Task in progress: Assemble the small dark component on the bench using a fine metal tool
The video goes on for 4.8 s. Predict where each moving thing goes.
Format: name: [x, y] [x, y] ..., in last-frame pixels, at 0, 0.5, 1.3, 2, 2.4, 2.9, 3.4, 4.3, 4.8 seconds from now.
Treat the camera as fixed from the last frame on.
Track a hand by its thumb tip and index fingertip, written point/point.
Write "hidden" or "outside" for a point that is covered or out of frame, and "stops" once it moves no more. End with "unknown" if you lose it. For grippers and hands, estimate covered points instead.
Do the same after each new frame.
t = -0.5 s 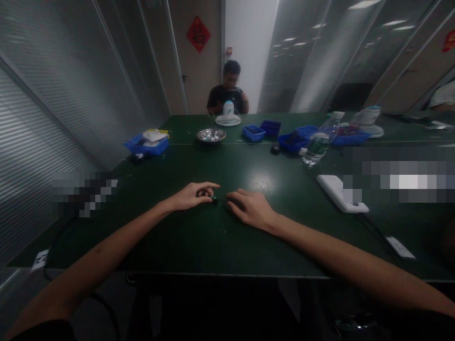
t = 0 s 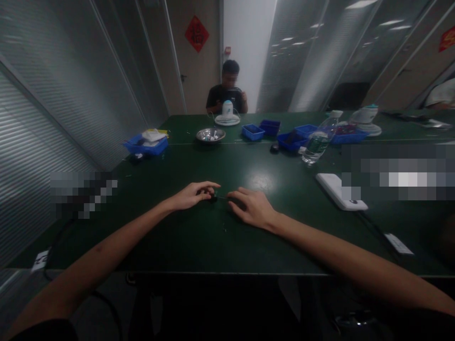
small black component: [213, 198] [217, 201] [181, 174] [179, 174] [179, 174] [180, 175] [167, 172] [174, 173] [216, 198]
fine metal tool: [223, 198] [229, 189] [228, 189] [227, 191] [229, 193] [229, 193] [228, 194] [227, 196] [224, 198]
left hand: [211, 197]/[220, 187] [215, 203]/[221, 198] [179, 176]/[182, 172] [177, 173]/[176, 173] [174, 172]/[174, 168] [180, 174]/[180, 171] [166, 173]/[165, 170] [175, 174]/[176, 172] [214, 197]/[217, 196]
right hand: [232, 205]/[227, 197] [236, 195]/[232, 190] [235, 195]/[232, 189] [234, 197]/[231, 192] [235, 199]/[232, 193] [235, 199]/[232, 193] [234, 200]/[232, 194] [233, 202]/[230, 195] [232, 204]/[227, 197]

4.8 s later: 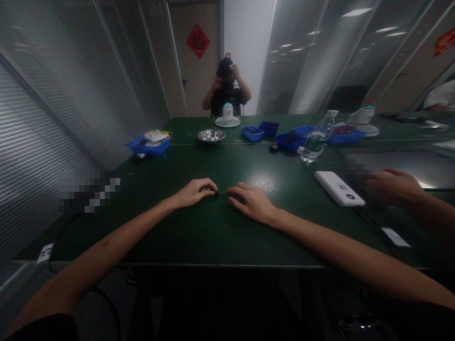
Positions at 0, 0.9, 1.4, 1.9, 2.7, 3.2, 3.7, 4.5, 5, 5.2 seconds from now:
small black component: [216, 194] [218, 198] [219, 199] [221, 199] [157, 169] [156, 168] [158, 168] [151, 170] [182, 176] [214, 196]
left hand: [214, 193]/[217, 192] [216, 197]/[222, 196] [217, 199]/[224, 192] [218, 203]/[224, 187] [158, 169]/[161, 165] [156, 168]/[159, 163] [158, 169]/[161, 166] [153, 171]/[153, 168] [180, 178]/[183, 173] [210, 197]/[215, 193]

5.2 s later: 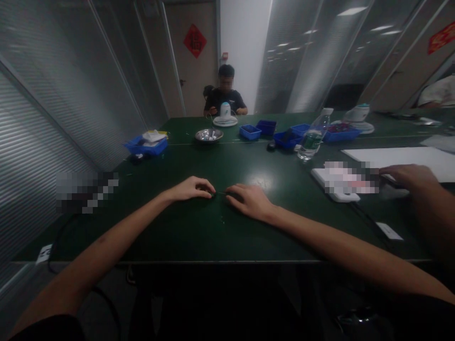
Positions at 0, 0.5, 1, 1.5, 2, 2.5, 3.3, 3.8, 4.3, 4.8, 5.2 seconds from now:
small black component: [213, 195] [216, 194] [218, 197] [217, 196] [210, 185] [161, 171] [162, 171] [163, 170] [165, 171] [164, 171] [205, 185]
left hand: [209, 196]/[214, 192] [214, 196]/[218, 194] [215, 196]/[221, 197] [216, 199]/[222, 184] [206, 188]/[212, 183] [157, 169]/[159, 165] [157, 168]/[156, 166] [162, 171]/[162, 168] [163, 173]/[162, 169] [164, 172]/[162, 169] [200, 184]/[204, 182]

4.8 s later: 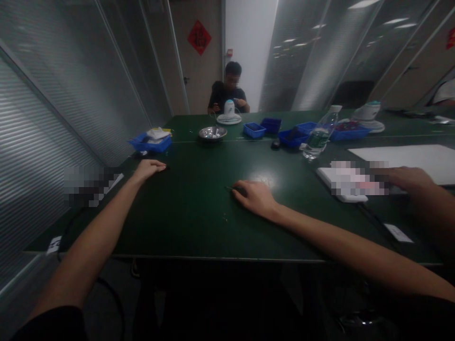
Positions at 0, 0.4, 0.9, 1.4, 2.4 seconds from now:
small black component: [167, 168] [208, 182] [218, 192] [223, 196] [192, 172]
left hand: [167, 169]/[165, 166] [203, 181]/[207, 179] [216, 189]/[222, 190] [220, 198]/[227, 193] [190, 176]/[194, 171]

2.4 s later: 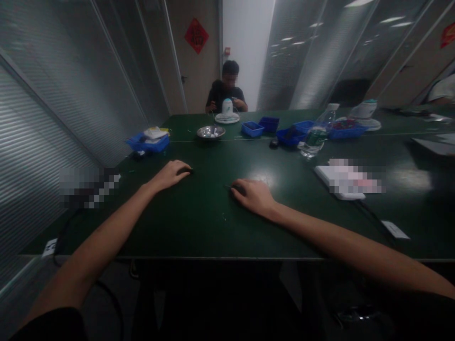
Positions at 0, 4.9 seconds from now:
small black component: [191, 171] [166, 166]
left hand: [189, 176]/[192, 171] [165, 166]/[164, 165]

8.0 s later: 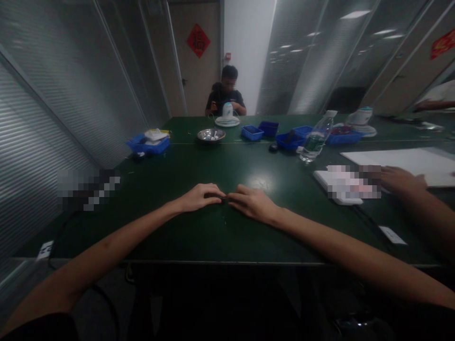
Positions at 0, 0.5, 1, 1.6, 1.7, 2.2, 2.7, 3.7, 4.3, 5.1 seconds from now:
small black component: [224, 200] [225, 200] [223, 200] [213, 182] [210, 183] [205, 177] [168, 170] stops
tiny green piece: hidden hidden hidden [210, 198] [210, 198] [210, 198] [210, 198] [210, 192] [200, 180] [162, 166]
left hand: [221, 201]/[228, 198] [222, 203]/[230, 192] [220, 205]/[227, 194] [209, 186]/[212, 183] [207, 186]/[210, 182] [202, 181]/[203, 177] [172, 169]/[169, 166] [210, 193]/[212, 190] [201, 182]/[200, 180] [163, 164]/[162, 163]

